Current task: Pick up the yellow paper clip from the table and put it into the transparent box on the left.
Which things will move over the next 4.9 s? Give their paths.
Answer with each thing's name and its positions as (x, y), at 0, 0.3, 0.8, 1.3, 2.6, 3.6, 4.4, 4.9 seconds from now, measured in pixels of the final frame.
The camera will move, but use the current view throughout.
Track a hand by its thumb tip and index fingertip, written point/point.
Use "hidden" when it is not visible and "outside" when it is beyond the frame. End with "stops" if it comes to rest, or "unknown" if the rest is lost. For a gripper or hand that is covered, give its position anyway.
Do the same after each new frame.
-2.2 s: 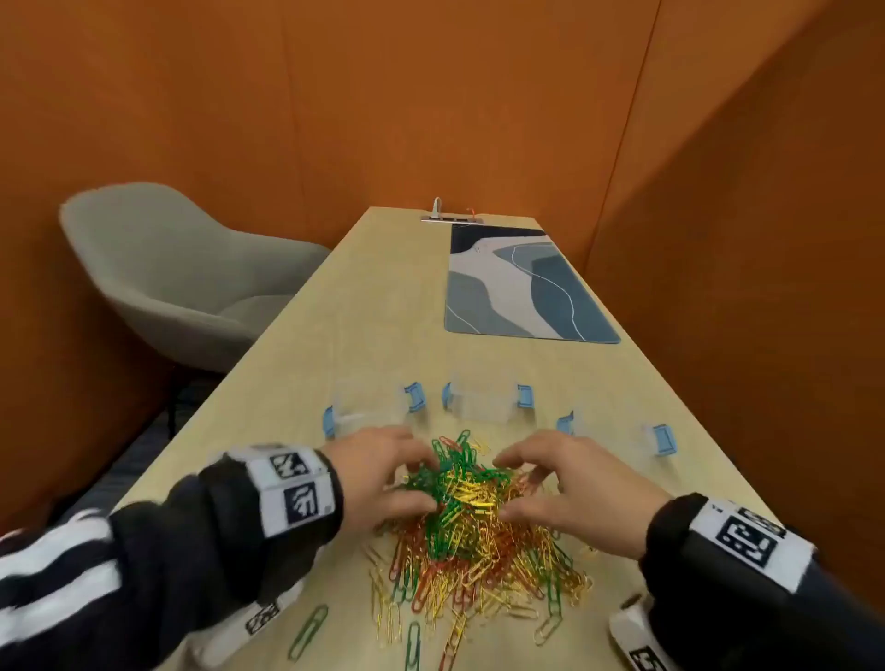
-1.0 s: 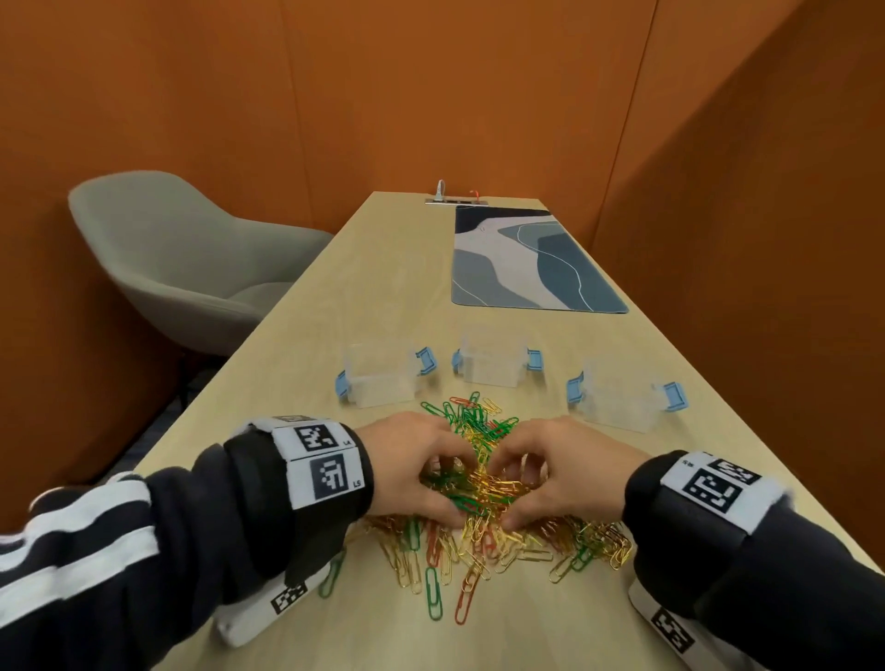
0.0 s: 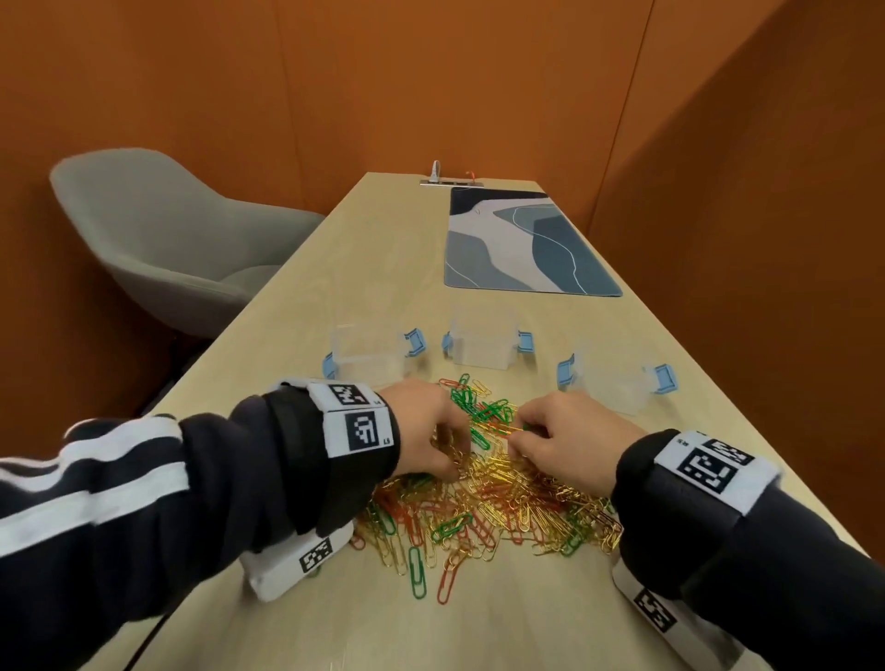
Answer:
pile of mixed colored paper clips: (477, 491) (470, 488) (470, 488) (474, 488) (459, 483) (463, 484) (476, 505) (476, 505)
bunch of yellow paper clips: hidden (428, 430) (405, 440) hidden (386, 380) stops
left hand: (467, 476)/(473, 447) (443, 439)/(450, 432) (435, 395)/(439, 432) (462, 484)/(456, 454) (419, 374)/(410, 380) (407, 474)/(414, 442) (417, 431)/(429, 436) (486, 425)/(465, 445)
right hand: (503, 429)/(512, 455) (494, 443)/(489, 440) (474, 497)/(465, 433) (489, 457)/(485, 447) (496, 483)/(505, 451) (512, 476)/(510, 470) (503, 456)/(495, 463) (506, 469)/(492, 447)

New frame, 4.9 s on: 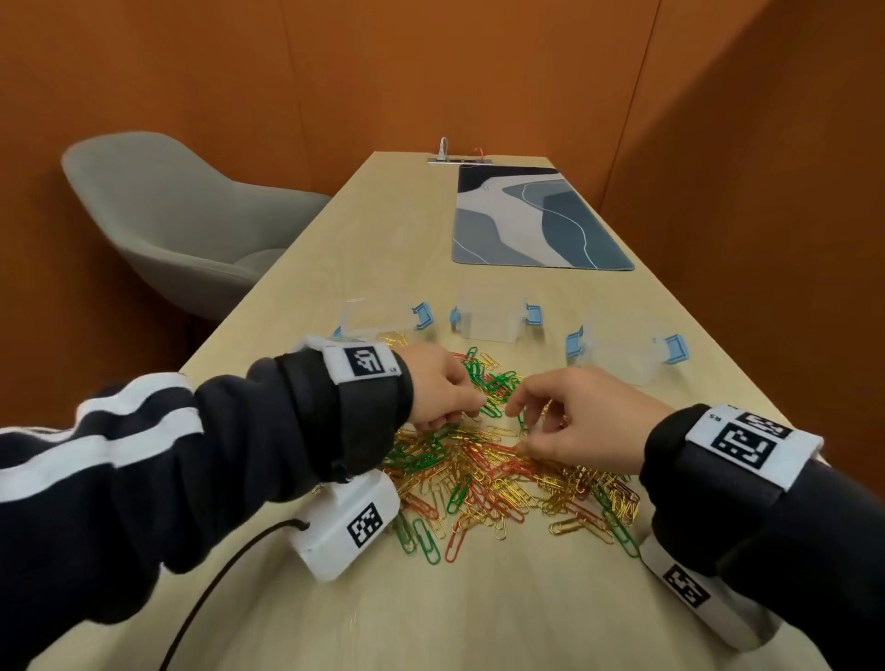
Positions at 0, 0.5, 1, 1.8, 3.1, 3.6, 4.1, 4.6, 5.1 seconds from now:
bunch of yellow paper clips: hidden hidden (456, 408) (462, 415) hidden hidden hidden (469, 442) (421, 388)
left hand: (493, 394)/(473, 413) (486, 436)/(490, 427) (449, 396)/(469, 404) (458, 399)/(479, 412) (494, 384)/(497, 419) (493, 388)/(500, 411) (465, 401)/(457, 427) (502, 403)/(509, 442) (405, 265)/(414, 278)
right hand: (513, 436)/(500, 416) (514, 446)/(507, 435) (513, 403)/(498, 399) (523, 492)/(510, 445) (509, 393)/(506, 402) (527, 371)/(512, 376) (522, 456)/(512, 453) (484, 432)/(475, 417) (552, 557)/(514, 452)

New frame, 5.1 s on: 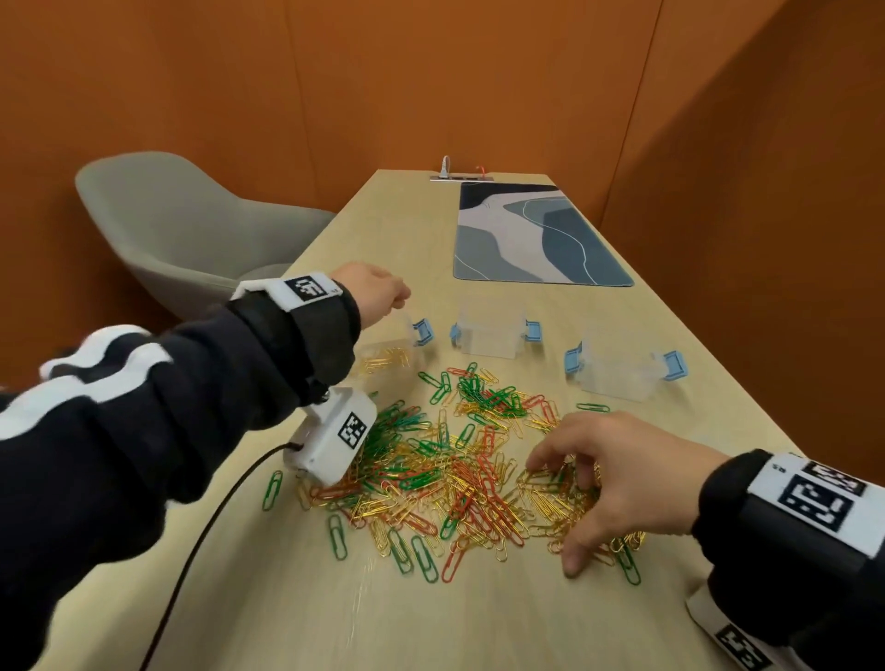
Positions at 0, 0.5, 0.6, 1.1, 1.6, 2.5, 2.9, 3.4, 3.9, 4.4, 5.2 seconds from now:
pile of mixed colored paper clips: (459, 470) (482, 480) (482, 479) (518, 503) stops
bunch of yellow paper clips: (420, 404) (383, 360) hidden hidden hidden hidden hidden hidden hidden hidden hidden
bunch of yellow paper clips: hidden hidden hidden hidden (514, 432) hidden hidden hidden (455, 433) (463, 433) (477, 433)
left hand: (406, 283)/(414, 295) (448, 504)/(462, 475) (450, 467)/(455, 456) (526, 498)/(521, 463) (521, 400)/(535, 447) (553, 500)/(541, 461) (506, 443)/(487, 456) (527, 416)/(503, 441) (492, 429)/(490, 432) (476, 481)/(472, 457) (481, 399)/(482, 447)
right hand: (550, 575)/(512, 468) (522, 501)/(516, 485) (525, 481)/(521, 475) (534, 441)/(529, 447) (517, 415)/(508, 418) (570, 461)/(561, 459) (565, 440)/(556, 439) (543, 447)/(523, 447) (505, 512)/(483, 439) (507, 483)/(501, 474) (491, 446)/(487, 442)

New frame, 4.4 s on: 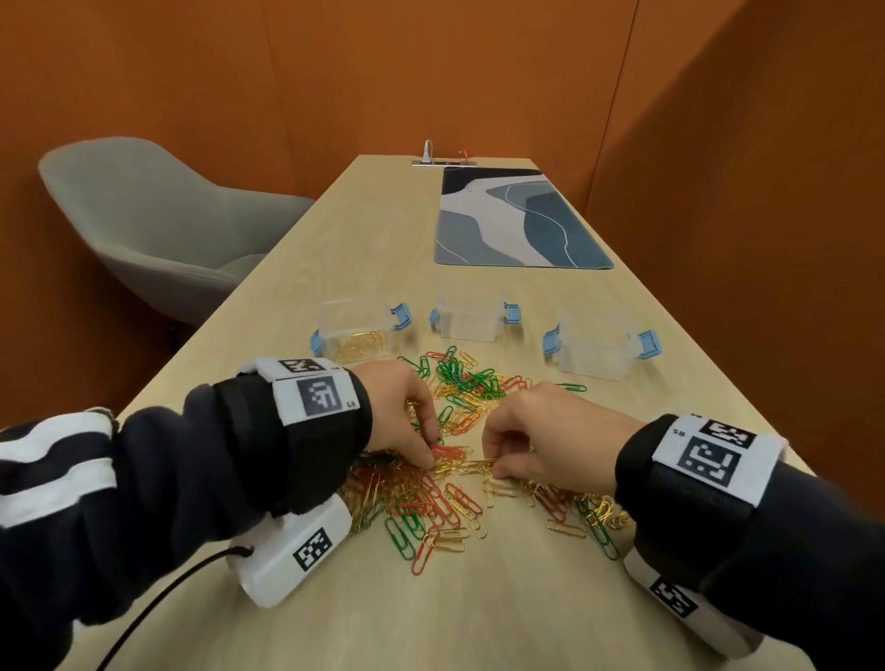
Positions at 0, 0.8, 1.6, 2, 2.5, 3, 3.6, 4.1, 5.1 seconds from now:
pile of mixed colored paper clips: (459, 463) (459, 463) (459, 463) (410, 453) (419, 461) (404, 454) (414, 458) (428, 458) (394, 456)
bunch of yellow paper clips: (439, 415) (452, 415) (357, 343) (357, 343) hidden hidden hidden hidden hidden
left hand: (452, 462)/(448, 438) (457, 381)/(457, 428) (375, 253)/(384, 270) (298, 507)/(303, 463) (413, 484)/(421, 433) (374, 387)/(380, 382) (380, 413)/(392, 407) (430, 486)/(437, 439) (356, 426)/(356, 426)
right hand: (483, 463)/(478, 454) (465, 426)/(461, 423) (470, 506)/(456, 454) (497, 452)/(489, 466) (421, 495)/(418, 448) (460, 420)/(457, 432) (457, 439)/(446, 449) (434, 481)/(439, 447) (395, 497)/(384, 455)

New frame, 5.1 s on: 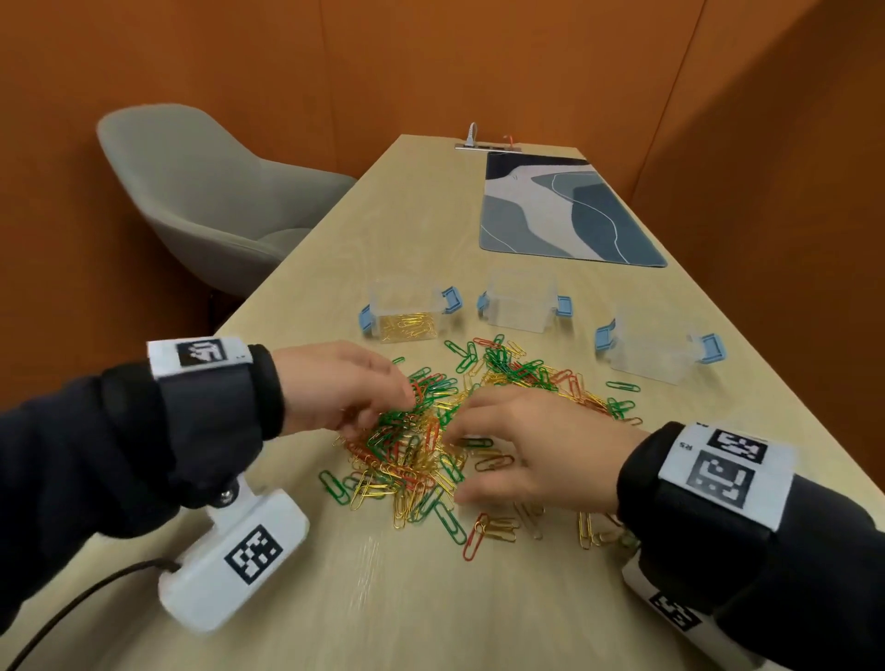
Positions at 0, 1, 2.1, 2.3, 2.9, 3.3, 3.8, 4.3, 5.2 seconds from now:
pile of mixed colored paper clips: (449, 440) (452, 437) (450, 437) (442, 438) (446, 436) (446, 436) (528, 443) stops
bunch of yellow paper clips: hidden hidden hidden hidden hidden hidden hidden (348, 410) (355, 470)
left hand: (414, 406)/(413, 406) (434, 435)/(437, 415) (415, 424)/(413, 395) (402, 432)/(404, 419) (425, 480)/(442, 431) (423, 474)/(439, 437) (423, 423)/(423, 418) (393, 400)/(384, 407) (406, 527)/(365, 511)
right hand: (449, 481)/(435, 438) (455, 456)/(455, 422) (459, 447)/(448, 410) (449, 475)/(433, 442) (445, 487)/(438, 438) (446, 490)/(434, 446) (468, 457)/(465, 457) (439, 476)/(430, 432) (453, 436)/(449, 447)

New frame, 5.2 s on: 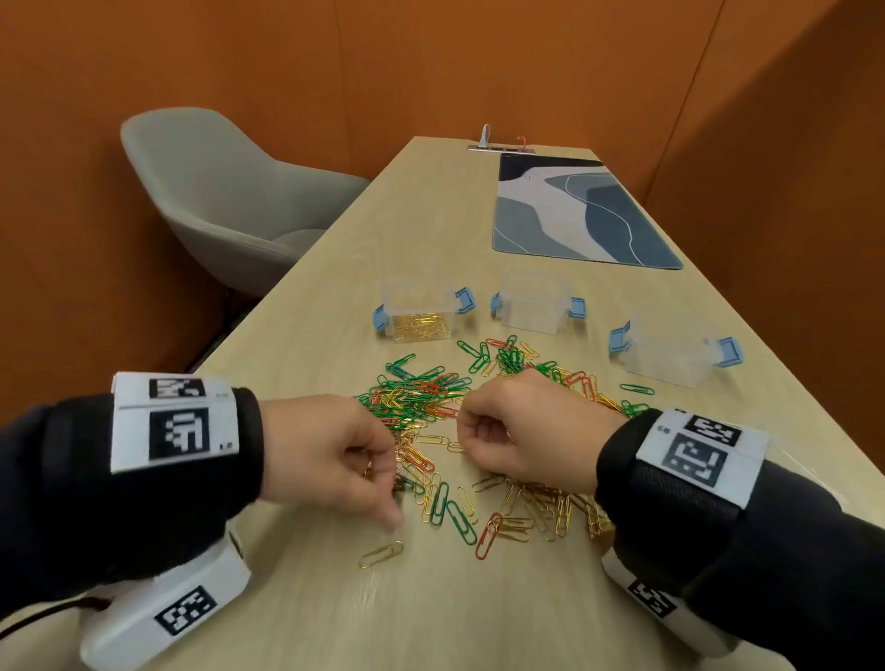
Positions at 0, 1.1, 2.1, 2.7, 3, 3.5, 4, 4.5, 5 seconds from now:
bunch of yellow paper clips: (369, 466) (459, 407) (429, 327) hidden hidden hidden hidden hidden hidden
left hand: (419, 524)/(379, 507) (504, 404)/(484, 408) (515, 480)/(515, 460) (510, 425)/(508, 424) (532, 542)/(532, 475) (529, 517)/(538, 484) (552, 504)/(566, 499) (579, 476)/(586, 468) (583, 489)/(579, 476)
right hand: (466, 435)/(462, 446) (474, 415)/(466, 413) (553, 471)/(537, 437) (573, 435)/(571, 448) (552, 482)/(540, 461) (560, 492)/(550, 458) (575, 460)/(549, 452) (591, 482)/(571, 462) (606, 464)/(595, 472)

